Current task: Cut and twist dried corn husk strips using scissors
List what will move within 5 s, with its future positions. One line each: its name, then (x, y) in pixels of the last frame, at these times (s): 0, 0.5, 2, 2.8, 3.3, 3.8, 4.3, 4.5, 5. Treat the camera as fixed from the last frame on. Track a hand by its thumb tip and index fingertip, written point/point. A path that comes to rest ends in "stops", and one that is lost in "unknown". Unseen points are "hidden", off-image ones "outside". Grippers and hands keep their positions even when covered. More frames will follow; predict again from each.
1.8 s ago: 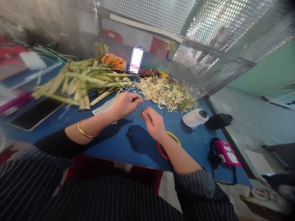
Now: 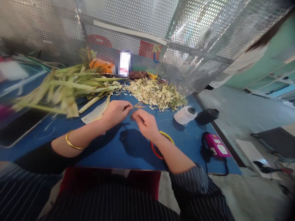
bundle of corn husk strips: (131, 107) (133, 111) (129, 141) (129, 141) (130, 142) (132, 141) (132, 141) (131, 139) (130, 138)
left hand: (132, 109)/(133, 112) (136, 110)/(137, 113) (126, 123)/(125, 125) (131, 117)/(129, 122) (132, 125)/(133, 124) (133, 124)/(132, 124) (134, 124)/(132, 123) (134, 122)/(131, 121) (132, 121)/(129, 119)
right hand: (135, 115)/(134, 120) (142, 109)/(142, 111) (133, 122)/(133, 128) (133, 123)/(135, 129) (132, 121)/(133, 125) (136, 119)/(134, 117) (134, 121)/(133, 122) (134, 118)/(134, 121) (132, 122)/(133, 124)

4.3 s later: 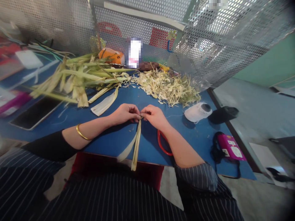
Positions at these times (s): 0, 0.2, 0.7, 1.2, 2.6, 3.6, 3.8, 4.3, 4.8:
bundle of corn husk strips: (138, 134) (138, 132) (137, 131) (137, 132) (132, 127) (132, 125) (133, 126) stops
left hand: (141, 117)/(139, 116) (141, 115)/(138, 114) (139, 114)/(137, 112) (137, 114)/(136, 114) (137, 112)/(137, 112) (137, 103)/(133, 105) (139, 107)/(135, 108) (138, 111)/(135, 111) (138, 112)/(139, 112)

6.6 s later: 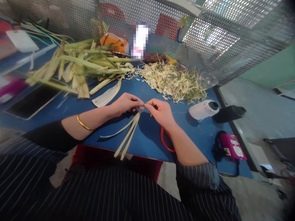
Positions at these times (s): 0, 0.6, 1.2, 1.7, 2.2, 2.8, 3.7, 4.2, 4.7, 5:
bundle of corn husk strips: (134, 125) (135, 122) (135, 124) (132, 122) (135, 118) (132, 117) (141, 122) (123, 111) (117, 107) (115, 105)
left hand: (144, 105)/(144, 107) (144, 106)/(142, 105) (142, 107)/(143, 107) (143, 105)/(143, 106) (143, 100)/(141, 101) (138, 96)/(135, 98) (150, 109)/(146, 105) (142, 100)/(143, 99) (139, 95)/(135, 97) (140, 94)/(132, 97)
right hand: (146, 105)/(145, 109) (147, 107)/(146, 115) (146, 108)/(141, 102) (144, 108)/(141, 106) (150, 102)/(150, 104) (145, 104)/(146, 109) (149, 99)/(148, 108) (148, 101)/(145, 108) (158, 118)/(158, 110) (174, 139)/(174, 126)

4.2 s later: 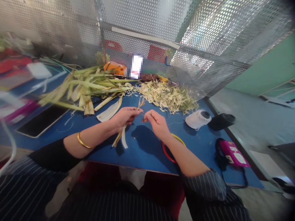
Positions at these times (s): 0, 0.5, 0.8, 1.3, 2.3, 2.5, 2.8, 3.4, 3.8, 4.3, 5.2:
bundle of corn husk strips: (125, 125) (120, 120) (118, 119) (118, 118) (119, 117) (117, 119) (120, 121) (127, 121) (133, 120) (141, 123) (144, 140)
red and yellow handled scissors: (168, 144) (168, 144) (167, 139) (171, 139) (151, 140) (155, 137) (154, 128) (148, 131) stops
left hand: (142, 113)/(143, 113) (140, 109)/(136, 111) (140, 108)/(133, 111) (139, 107)/(133, 110) (134, 107)/(131, 109) (137, 106)/(132, 108) (139, 105)/(130, 107) (137, 104)/(139, 109) (136, 105)/(140, 106) (139, 106)/(142, 101) (142, 123)/(142, 125)
right hand: (148, 114)/(145, 120) (158, 129)/(157, 122) (175, 149)/(174, 136) (170, 148)/(160, 130) (158, 124)/(139, 131) (158, 125)/(144, 128) (154, 130)/(155, 124) (154, 107)/(154, 111) (156, 106)/(154, 107) (141, 117)/(142, 119) (135, 122)/(135, 117)

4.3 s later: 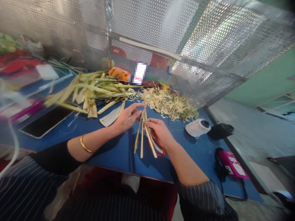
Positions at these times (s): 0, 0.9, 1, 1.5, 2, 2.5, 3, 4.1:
bundle of corn husk strips: (144, 129) (146, 146) (144, 149) (157, 117) (162, 122) (137, 98) (145, 101) (148, 109)
left hand: (142, 112)/(145, 108) (144, 129)/(144, 131) (142, 131)/(143, 133) (140, 119)/(145, 122) (143, 123)/(144, 123) (135, 114)/(138, 110) (141, 118)/(145, 117) (143, 115)/(148, 120)
right hand: (144, 122)/(145, 125) (138, 127)/(138, 123) (136, 129)/(135, 127) (167, 111)/(168, 109) (137, 122)/(133, 120) (183, 107)/(182, 108) (152, 117)/(151, 115) (150, 117)/(149, 118)

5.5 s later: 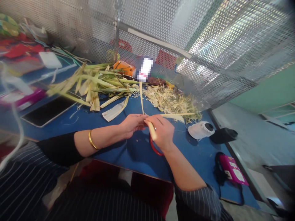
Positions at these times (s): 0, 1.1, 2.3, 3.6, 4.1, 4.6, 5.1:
bundle of corn husk strips: (150, 118) (154, 112) (149, 118) (151, 120) (149, 120) (145, 119) (149, 127)
left hand: (150, 116)/(151, 119) (152, 119)/(152, 124) (149, 115)/(150, 120) (154, 120)/(153, 125) (152, 120)/(153, 123) (150, 118)/(150, 121) (155, 129)/(153, 132)
right hand: (148, 121)/(145, 121) (154, 117)/(151, 117) (156, 113)/(155, 116) (155, 116)/(155, 119) (153, 116)/(152, 123) (153, 119)/(151, 123) (152, 117)/(151, 120)

